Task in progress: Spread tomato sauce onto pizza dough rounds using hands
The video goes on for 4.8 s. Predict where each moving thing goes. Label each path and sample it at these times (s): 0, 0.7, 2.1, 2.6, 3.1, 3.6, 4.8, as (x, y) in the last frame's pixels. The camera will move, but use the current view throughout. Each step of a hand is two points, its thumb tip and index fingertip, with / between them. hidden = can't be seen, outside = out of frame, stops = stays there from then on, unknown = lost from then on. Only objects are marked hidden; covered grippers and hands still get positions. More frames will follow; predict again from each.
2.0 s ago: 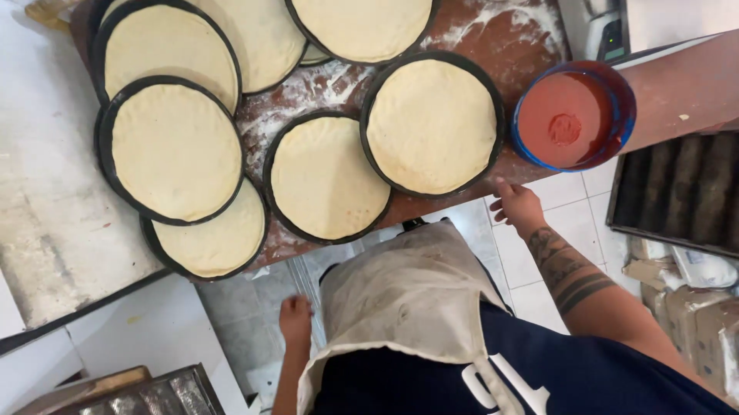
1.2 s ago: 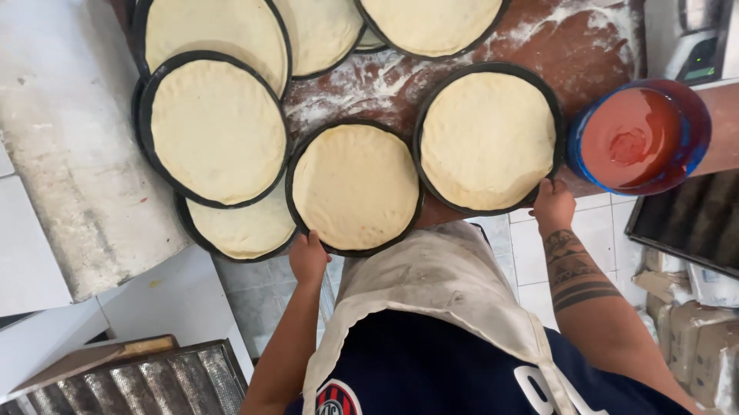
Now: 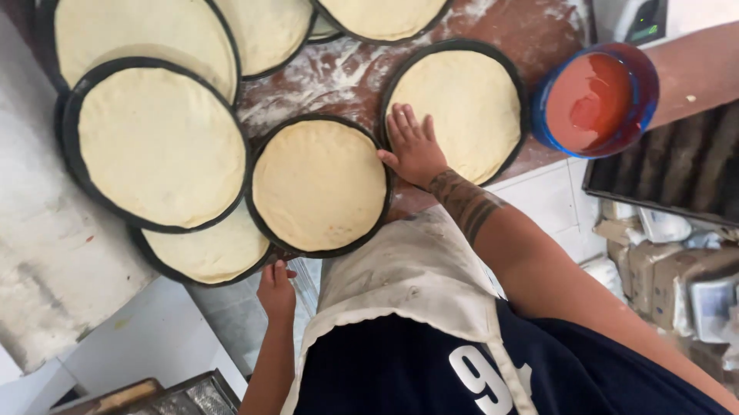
left hand: (278, 262)/(286, 266) (297, 258)/(306, 262) (379, 257)/(377, 257) (384, 254)/(380, 255) (381, 257)/(379, 258) (384, 258)/(381, 258) (453, 194)/(449, 198)
right hand: (377, 156)/(389, 117) (587, 121)/(589, 118) (575, 104)/(563, 98) (581, 89)/(589, 110) (570, 128)/(561, 110) (565, 122)/(574, 120) (576, 121)/(576, 102)

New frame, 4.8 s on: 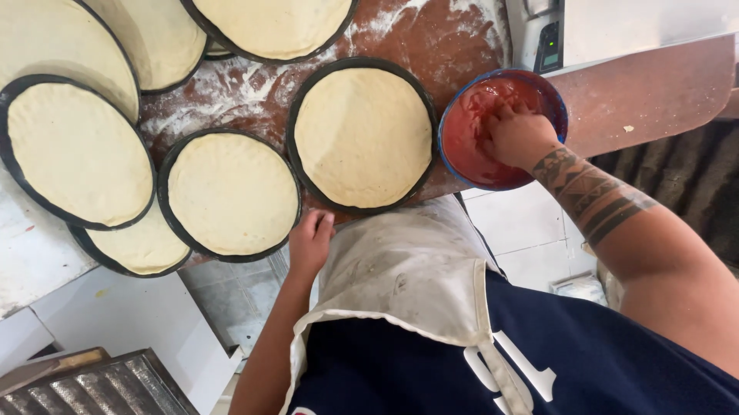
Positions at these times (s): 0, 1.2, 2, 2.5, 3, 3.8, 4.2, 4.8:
left hand: (329, 217)/(331, 220) (304, 228)/(305, 226) (303, 228)/(305, 226) (304, 225)/(306, 223) (306, 226)/(308, 224) stops
right hand: (486, 147)/(494, 124) (511, 149)/(511, 142) (506, 141)/(502, 131) (461, 143)/(463, 145) (492, 114)/(500, 109) (480, 123)/(485, 133) (476, 126)/(486, 114) (469, 122)/(467, 138)

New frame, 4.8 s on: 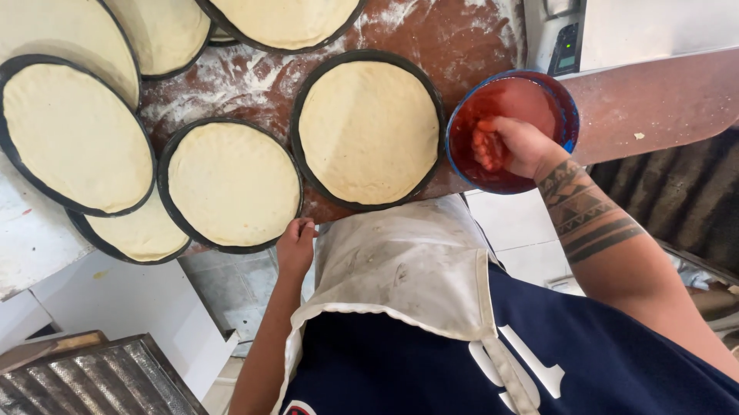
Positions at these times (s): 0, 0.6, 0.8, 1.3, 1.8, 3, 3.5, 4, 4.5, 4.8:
right hand: (479, 125)/(476, 141) (479, 125)/(487, 103) (475, 125)/(486, 126) (477, 121)/(475, 140) (488, 124)/(488, 101) (486, 122)/(498, 120) (483, 124)/(491, 127) (479, 126)/(479, 147) (490, 133)/(503, 134) (486, 120)/(497, 108)

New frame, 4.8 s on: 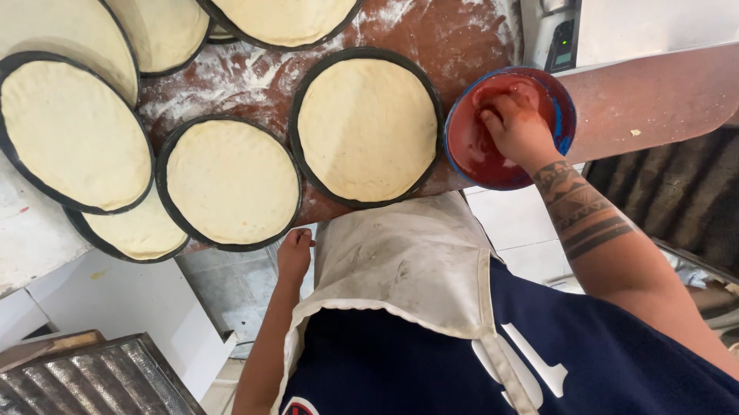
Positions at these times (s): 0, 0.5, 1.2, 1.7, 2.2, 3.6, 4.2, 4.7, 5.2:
left hand: (308, 231)/(310, 233) (304, 245)/(307, 246) (300, 243)/(303, 243) (299, 239)/(302, 239) (301, 242)/(304, 243) (302, 243)/(305, 243) (292, 250)/(301, 250) (278, 263)/(283, 261) (267, 283)/(276, 281)
right hand: (482, 115)/(492, 103) (471, 123)/(470, 138) (484, 133)/(501, 140) (489, 108)/(498, 110) (477, 109)/(489, 139) (494, 112)/(492, 126) (496, 108)/(507, 122) (335, 138)/(336, 133) (314, 142)/(326, 102)

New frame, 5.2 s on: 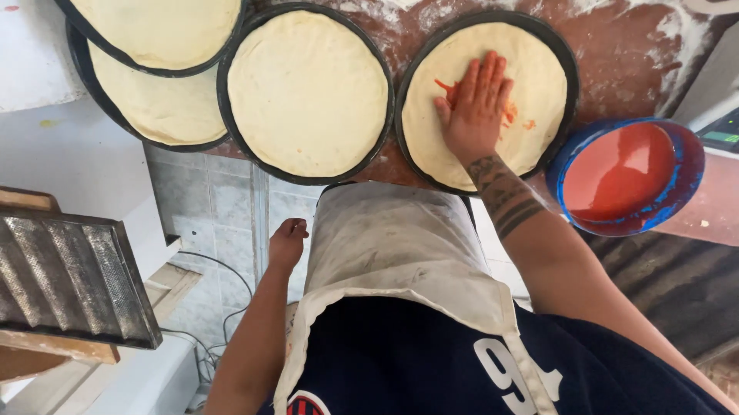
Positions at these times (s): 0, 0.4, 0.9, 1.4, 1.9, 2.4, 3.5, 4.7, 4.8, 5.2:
left hand: (299, 224)/(305, 224) (291, 220)/(296, 220) (301, 231)/(303, 228) (303, 229)/(305, 226) (293, 220)/(298, 218) (270, 208)/(275, 209) (249, 195)/(255, 197) (247, 185)/(252, 187) (248, 185)/(252, 188) (248, 181)/(251, 181)
right hand: (432, 99)/(470, 62) (450, 121)/(473, 74) (441, 183)/(427, 137) (463, 209)/(443, 169) (429, 99)/(461, 53) (455, 85)/(497, 53) (451, 124)/(495, 109) (414, 139)/(460, 124) (436, 125)/(482, 111) (449, 149)/(445, 155)

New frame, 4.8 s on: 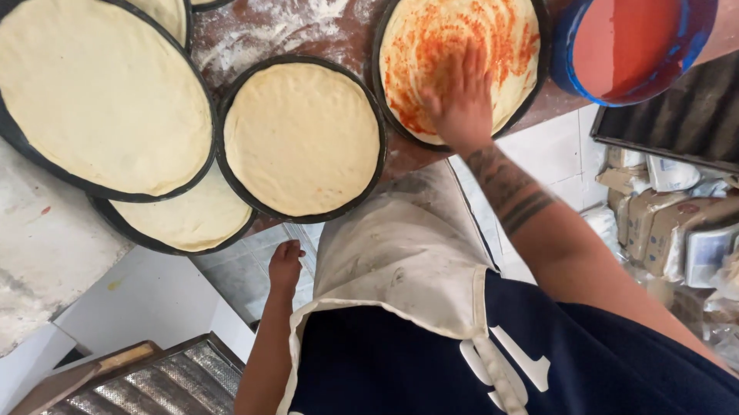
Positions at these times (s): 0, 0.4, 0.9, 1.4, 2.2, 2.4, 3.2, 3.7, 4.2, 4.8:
left hand: (296, 243)/(300, 243) (294, 239)/(296, 238) (291, 243)/(295, 242) (287, 238)/(292, 238) (289, 239)/(292, 237) (298, 238)/(300, 237) (297, 243)/(302, 240) (302, 253)/(305, 252) (311, 246)/(314, 243) (286, 202)/(291, 209)
right hand: (428, 93)/(463, 54) (452, 107)/(451, 114) (431, 128)/(447, 88) (454, 156)/(448, 137) (441, 136)/(486, 106) (408, 145)/(427, 109) (434, 164)/(445, 140) (431, 30)/outside (413, 108)/(413, 52) (455, 110)/(470, 69)

